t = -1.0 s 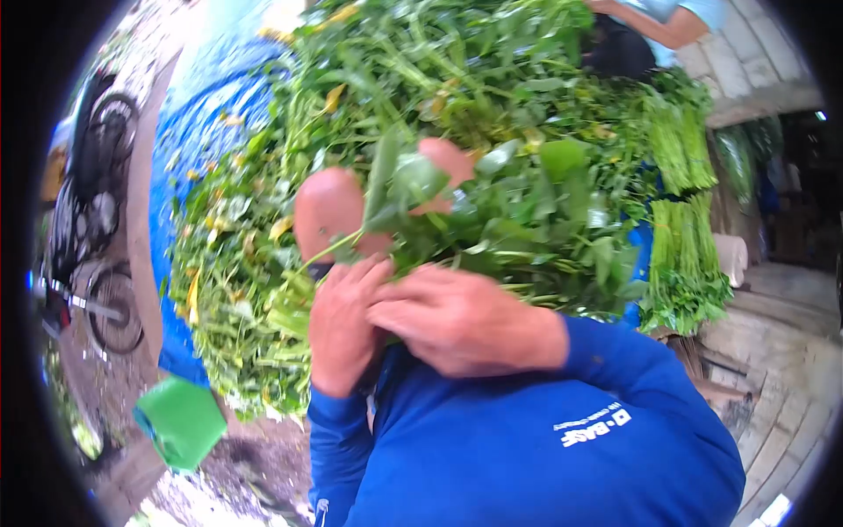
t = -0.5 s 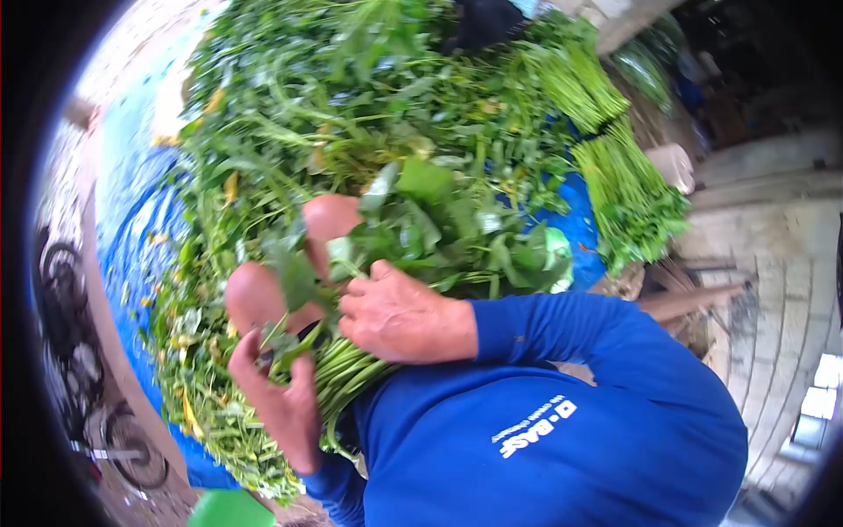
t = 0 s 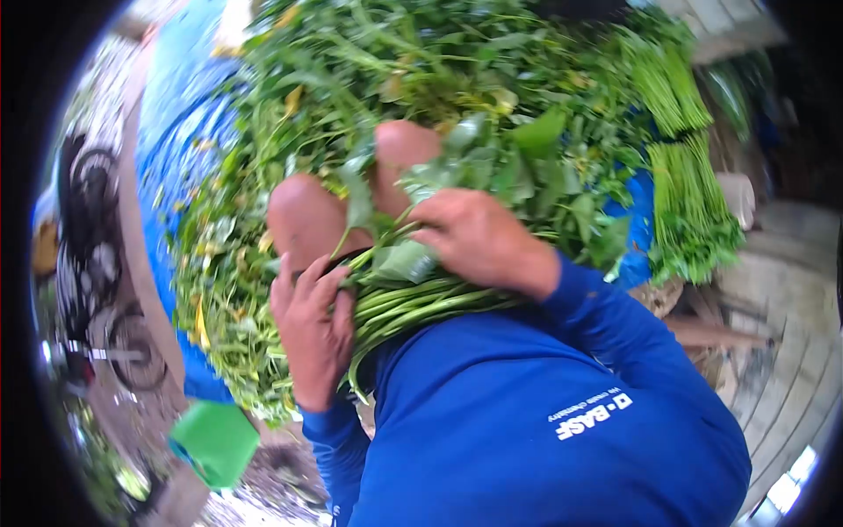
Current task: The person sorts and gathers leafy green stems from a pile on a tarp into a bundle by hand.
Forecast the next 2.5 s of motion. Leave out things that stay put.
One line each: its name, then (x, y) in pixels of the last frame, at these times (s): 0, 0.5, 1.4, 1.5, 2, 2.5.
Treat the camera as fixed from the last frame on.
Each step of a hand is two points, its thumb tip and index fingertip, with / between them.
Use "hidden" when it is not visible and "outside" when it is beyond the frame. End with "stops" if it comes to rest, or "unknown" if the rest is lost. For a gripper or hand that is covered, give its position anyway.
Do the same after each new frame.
bundle of leafy green stems: (454, 270) (412, 272) (443, 257) (451, 256) stops
left hand: (342, 290)/(342, 271) (342, 308)/(336, 285) (370, 212)/(346, 223) (381, 209)/(358, 225) (441, 271)/(435, 248) (433, 275)/(407, 240)
right hand: (419, 237)/(418, 221) (389, 278)/(383, 269) (414, 278)/(409, 260) (419, 277)/(414, 258) (432, 175)/(420, 163) (442, 169)/(439, 147)

